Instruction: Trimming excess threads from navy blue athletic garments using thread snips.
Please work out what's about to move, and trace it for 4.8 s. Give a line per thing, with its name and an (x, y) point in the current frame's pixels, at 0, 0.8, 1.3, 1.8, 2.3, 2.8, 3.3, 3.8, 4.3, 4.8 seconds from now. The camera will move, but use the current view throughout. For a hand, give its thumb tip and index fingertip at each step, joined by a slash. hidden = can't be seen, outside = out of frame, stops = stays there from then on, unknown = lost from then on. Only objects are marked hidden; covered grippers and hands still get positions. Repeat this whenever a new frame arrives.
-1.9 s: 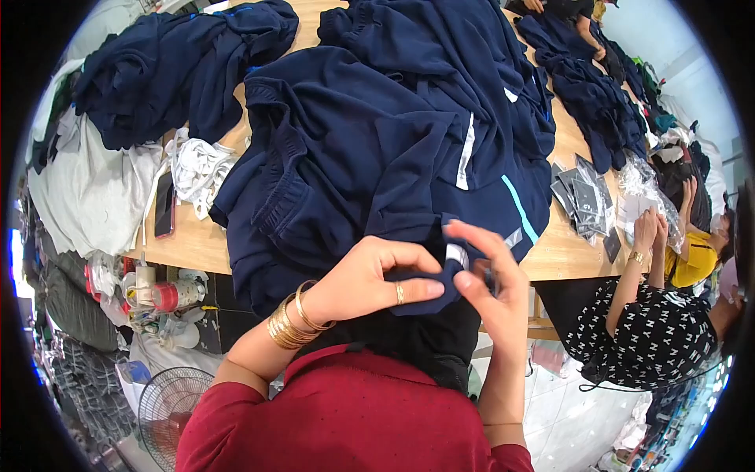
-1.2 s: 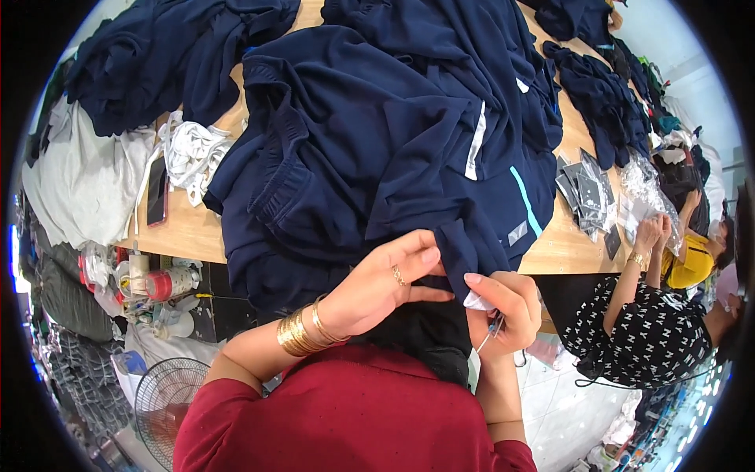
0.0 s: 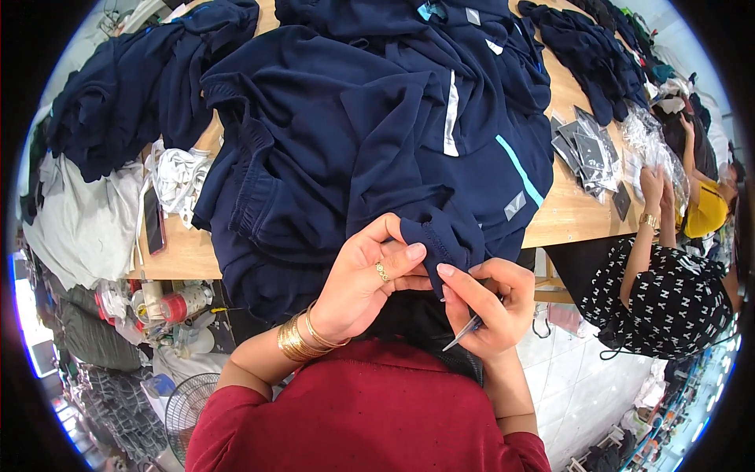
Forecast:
blue thread snips: (468, 328) (466, 334) (475, 336) (477, 335) (473, 333) (485, 326) (471, 323) (516, 259) (520, 261) (475, 253)
left hand: (415, 243)/(414, 243) (415, 245)/(412, 246) (417, 242)/(415, 246) (417, 243)/(414, 246) (419, 247)/(416, 248) (419, 244)/(417, 247) (422, 245)/(420, 248) (452, 266)/(457, 210) (436, 253)/(429, 256) (426, 273)/(416, 264)
right hand: (447, 285)/(449, 269) (452, 290)/(444, 275) (453, 294)/(451, 276) (453, 294)/(452, 279) (449, 293)/(453, 275) (445, 298)/(469, 270) (449, 285)/(454, 272) (486, 255)/(481, 248) (486, 243)/(481, 240) (438, 250)/(434, 248)

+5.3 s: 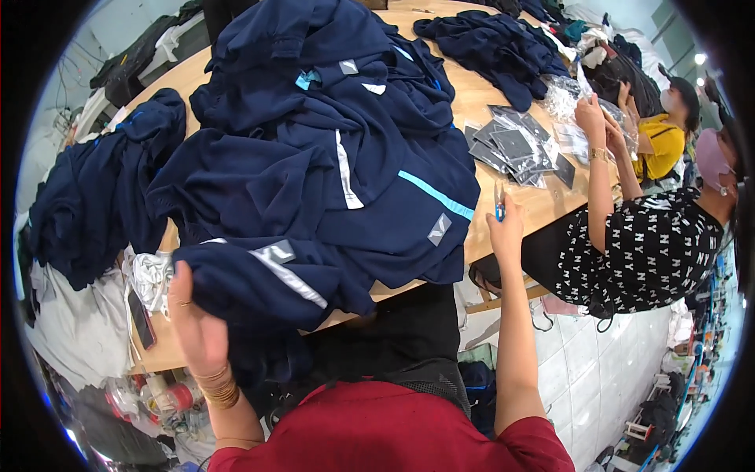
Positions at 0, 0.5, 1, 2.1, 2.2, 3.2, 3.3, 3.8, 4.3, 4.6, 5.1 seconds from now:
navy track pants with white stripes: (260, 218) (236, 232) (237, 215) (255, 209) stops
blue thread snips: (499, 208) (488, 211) (476, 215) stops
bundle of white drawstrings: (151, 278) (151, 278) (151, 278) (151, 278) (151, 278) (158, 268) (160, 265) (163, 263) (165, 263) (168, 261) (170, 257)
left hand: (177, 278)/(184, 256) (291, 279)/(293, 271) (247, 263)/(237, 260) (158, 298)/(152, 294) (158, 297)/(151, 293) (151, 277)/(148, 278) (160, 269)/(153, 270) (159, 273)/(157, 268) (165, 277)/(164, 273) (164, 278)/(158, 272) (150, 260)/(149, 257)
right hand: (491, 214)/(506, 191) (484, 195)/(492, 176) (294, 252)/(275, 234) (308, 273)/(294, 252) (308, 273)/(293, 252) (317, 267)/(309, 249) (318, 268)/(309, 249) unknown

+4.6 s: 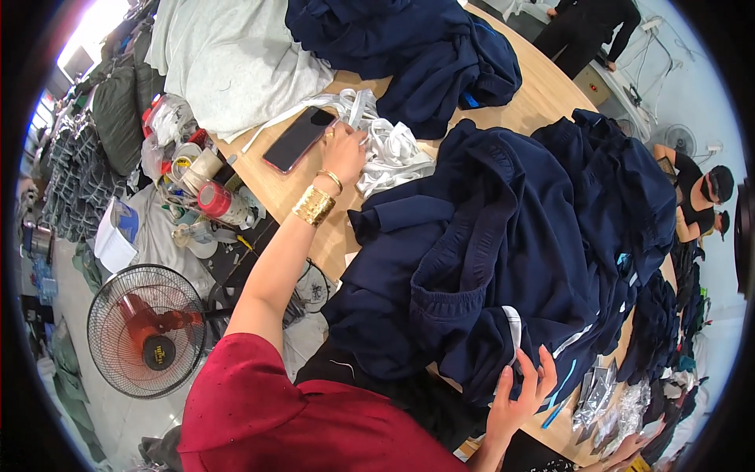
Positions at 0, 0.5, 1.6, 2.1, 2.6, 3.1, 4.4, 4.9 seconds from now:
bundle of white drawstrings: (393, 152) (402, 156) (409, 156) (399, 150) stops
left hand: (363, 149)/(366, 136) (381, 126)/(381, 122) (396, 138)/(400, 124) (341, 101)/(346, 95) (346, 112)/(349, 103) (356, 125)/(362, 121) (379, 94)/(377, 91) (398, 28)/(398, 29)

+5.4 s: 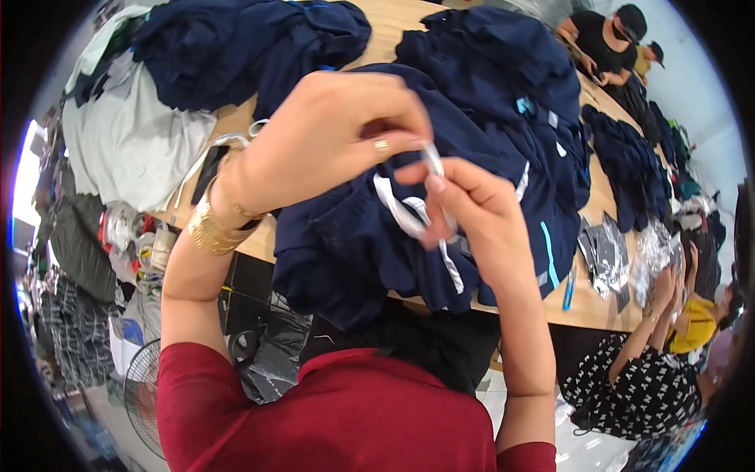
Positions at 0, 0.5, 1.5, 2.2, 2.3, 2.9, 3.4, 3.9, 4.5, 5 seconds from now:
navy track pants with white stripes: (407, 195) (407, 195) (469, 198) (472, 199) (472, 198) (481, 199) (485, 197) (485, 200) (492, 204) (492, 203)
short white fabric strip: (436, 177) (460, 281) (515, 333) (517, 342) (516, 342) (517, 337) (520, 339) (520, 343) (532, 329) (527, 328)
left hand: (409, 150)/(413, 141) (347, 174)/(351, 154) (475, 282)/(470, 276) (479, 292)/(475, 285) (486, 292)/(482, 287) (489, 298)/(486, 291) (500, 291)/(499, 284) (507, 283)/(506, 281) (508, 282)/(506, 284) (508, 331)/(518, 300)
right hand: (434, 187)/(413, 177) (472, 277)/(473, 261) (528, 284)/(520, 284) (536, 294)/(531, 296) (526, 295)/(522, 294) (513, 289)/(507, 290) (529, 285)/(518, 290) (521, 291)/(515, 292) (507, 305)/(527, 289) (513, 307)/(523, 301)

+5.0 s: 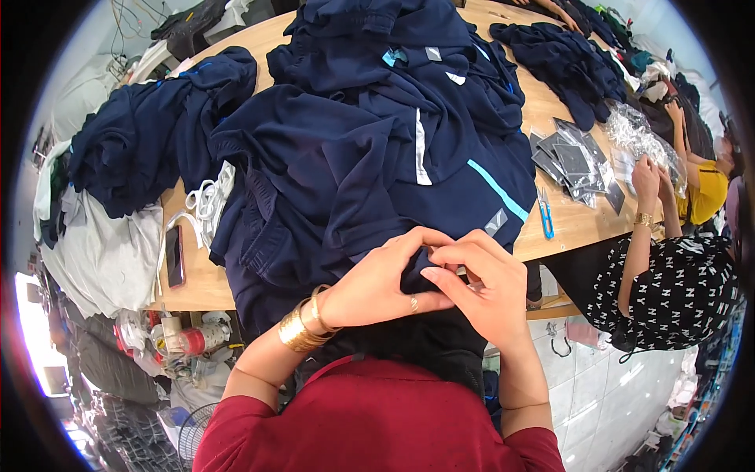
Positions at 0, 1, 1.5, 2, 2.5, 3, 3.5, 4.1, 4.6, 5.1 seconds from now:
short white fabric strip: (462, 287) (456, 287) (443, 300) (451, 297) (460, 294) (470, 291) (456, 302) (452, 308) (473, 226) (421, 237)
left hand: (446, 296)/(448, 258) (403, 256)/(414, 235) (376, 268)/(365, 248) (354, 257)/(357, 258) (424, 280)/(416, 264) (416, 287)/(415, 268) (424, 283)/(430, 247) (419, 270)/(430, 247) (421, 274)/(431, 264) (413, 301)/(426, 263)
right hand: (435, 269)/(443, 259) (442, 264)/(446, 238) (419, 272)/(428, 257) (452, 262)/(453, 259) (454, 262)/(467, 256) (440, 281)/(446, 257) (446, 284)/(453, 272) (449, 276)/(464, 248) (492, 238)/(495, 208) (420, 276)/(415, 257)

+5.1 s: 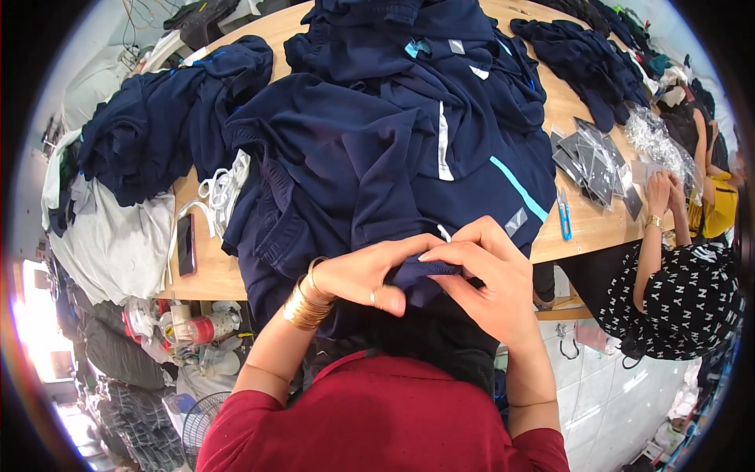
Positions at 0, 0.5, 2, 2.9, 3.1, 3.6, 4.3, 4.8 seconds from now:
navy track pants with white stripes: (340, 171) (340, 174) (343, 172) (393, 159) (392, 161) (395, 162) (388, 162) (388, 162)
short white fabric strip: (445, 234) (483, 249) hidden (453, 256) (444, 261) (426, 270) (410, 271) (432, 268)
left hand: (434, 300)/(448, 260) (429, 282)/(436, 268) (450, 233)/(443, 221) (435, 256)/(434, 240) (431, 261)/(429, 245) (414, 280)/(417, 265) (417, 260)/(417, 272) (414, 277)/(414, 290)
right hand: (442, 274)/(438, 254) (498, 228)/(492, 204) (447, 274)/(454, 269) (454, 265)/(467, 263) (421, 291)/(434, 287) (430, 270)/(440, 264) (426, 288)/(433, 279) (445, 275)/(455, 266)

